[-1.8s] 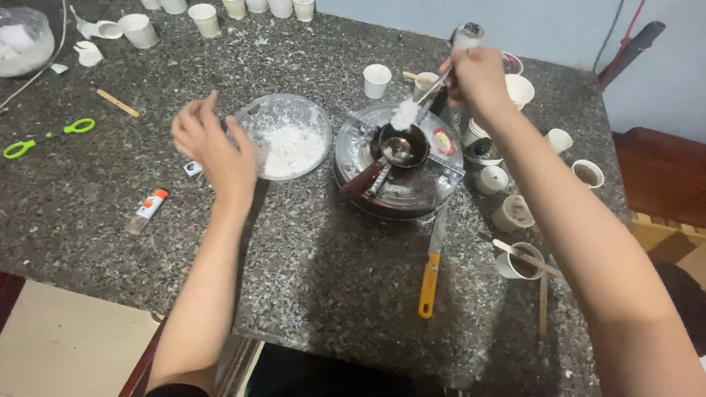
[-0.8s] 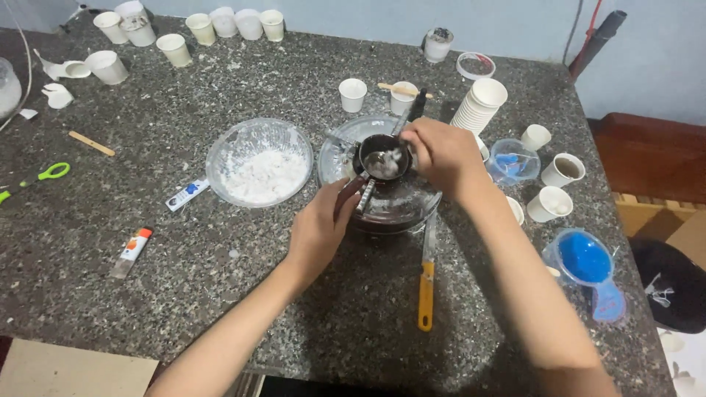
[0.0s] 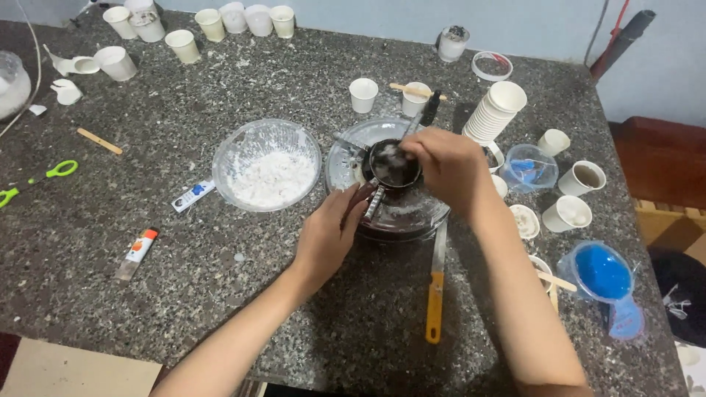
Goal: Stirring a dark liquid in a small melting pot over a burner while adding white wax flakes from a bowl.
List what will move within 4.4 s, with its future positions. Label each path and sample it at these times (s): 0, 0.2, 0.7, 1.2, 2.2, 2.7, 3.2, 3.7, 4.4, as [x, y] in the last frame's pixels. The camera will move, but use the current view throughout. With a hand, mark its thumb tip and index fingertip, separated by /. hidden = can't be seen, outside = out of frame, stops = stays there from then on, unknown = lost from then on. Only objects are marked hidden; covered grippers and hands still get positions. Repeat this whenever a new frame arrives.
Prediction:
metal spoon: [402, 158] [399, 161] [396, 159] [397, 158] [402, 156] [409, 151] [406, 146] [403, 172] [407, 158]
right hand: [399, 141]/[407, 159] [403, 151]/[411, 168] [405, 145]/[399, 159] [407, 150]/[403, 161] [418, 147]/[408, 156] [421, 135]/[414, 156] [421, 142]/[414, 158] [413, 161]/[412, 181] [418, 150]/[411, 163]

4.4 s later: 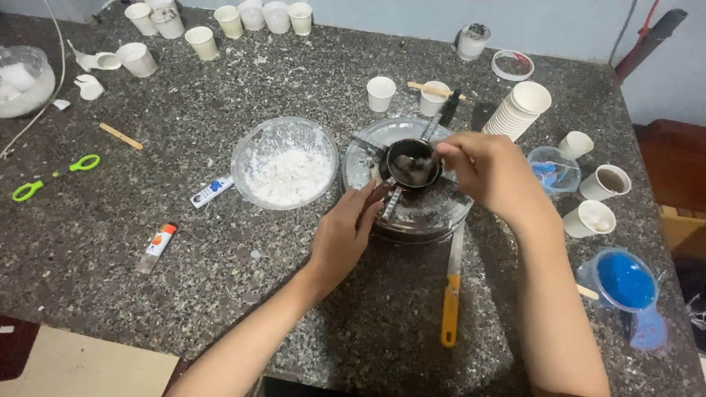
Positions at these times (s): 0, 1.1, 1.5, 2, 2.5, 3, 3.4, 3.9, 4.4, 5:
metal spoon: [427, 161] [417, 167] [422, 171] [420, 169] [422, 169] [416, 162] [430, 170] [432, 167] [430, 169] [414, 169]
right hand: [439, 153]/[431, 166] [424, 157]/[416, 169] [429, 160]/[424, 172] [433, 156]/[423, 169] [435, 154]/[424, 170] [432, 149]/[421, 160] [441, 151]/[434, 169] [441, 146]/[433, 162] [440, 156]/[429, 168] [429, 166]/[419, 174]

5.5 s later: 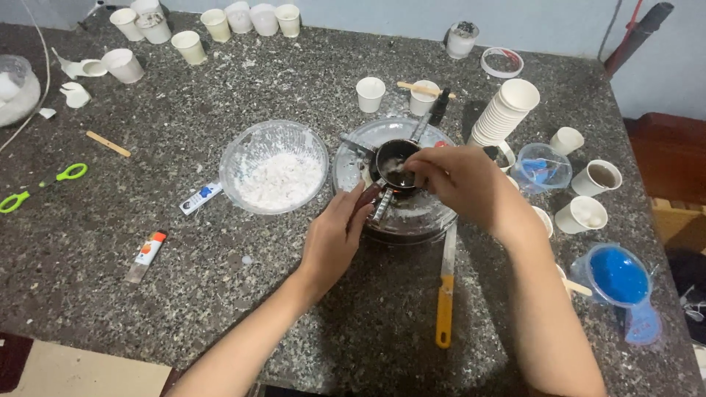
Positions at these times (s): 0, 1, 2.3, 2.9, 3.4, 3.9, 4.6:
metal spoon: [402, 169] [399, 163] [399, 159] [414, 159] [406, 158] [427, 151] [407, 169]
right hand: [419, 162]/[406, 173] [420, 164]/[405, 169] [410, 156]/[405, 158] [434, 153]/[415, 161] [425, 155]/[410, 160] [443, 152]/[425, 151] [422, 172]/[411, 174]

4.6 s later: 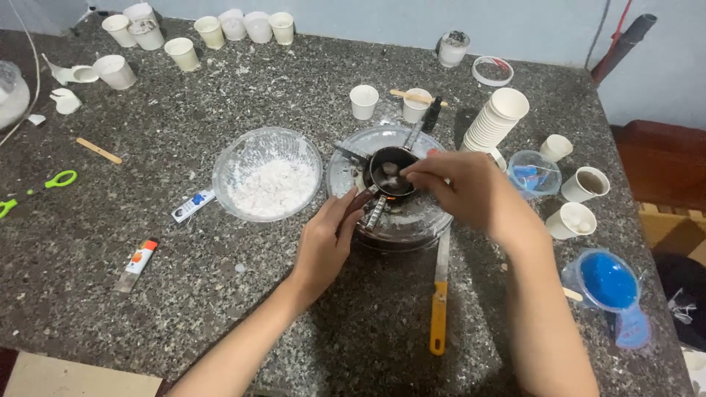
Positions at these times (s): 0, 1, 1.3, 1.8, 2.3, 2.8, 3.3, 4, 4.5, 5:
metal spoon: [399, 178] [401, 177] [408, 167] [403, 161] [396, 164] [396, 168] [399, 173] [424, 163] [423, 175] [416, 168]
small black melting pot with brown handle: [393, 173] [395, 173] [395, 173] [395, 172] [395, 173] [395, 173] [394, 172] [390, 161] stops
right hand: [415, 181]/[404, 182] [417, 171]/[403, 175] [426, 166]/[409, 165] [421, 162]/[407, 163] [414, 165]/[400, 169] [410, 168]/[398, 172] [416, 178]/[407, 185] [449, 140]/[435, 148] [464, 169]/[445, 170] [463, 173]/[444, 169]

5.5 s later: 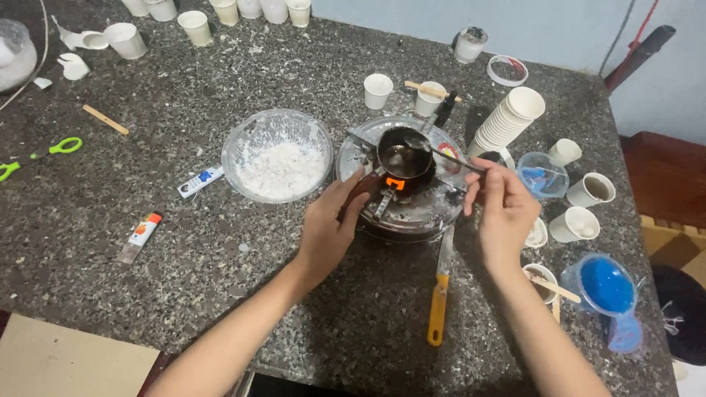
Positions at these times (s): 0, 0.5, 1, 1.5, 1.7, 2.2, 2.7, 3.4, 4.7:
metal spoon: [443, 156] [405, 170] [417, 174] [414, 168] [425, 160] [420, 156] [420, 160] [416, 166] [420, 173]
right hand: [497, 169]/[477, 161] [419, 182]/[408, 179] [435, 170]/[423, 189] [426, 165]/[418, 173] [443, 161]/[437, 176] [436, 161]/[425, 167] [437, 160]/[429, 173] [430, 166]/[422, 177] [429, 167]/[425, 180]

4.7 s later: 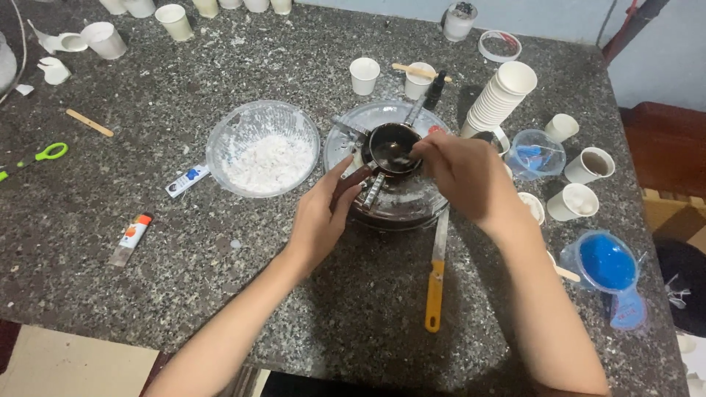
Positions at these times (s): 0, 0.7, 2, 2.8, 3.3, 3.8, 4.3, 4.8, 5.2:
metal spoon: [408, 157] [403, 146] [405, 147] [411, 152] [405, 165] [395, 165] [396, 157] stops
left hand: [353, 187]/[349, 155] [356, 188]/[353, 156] [358, 190]/[354, 155] [358, 191]/[358, 165] stops

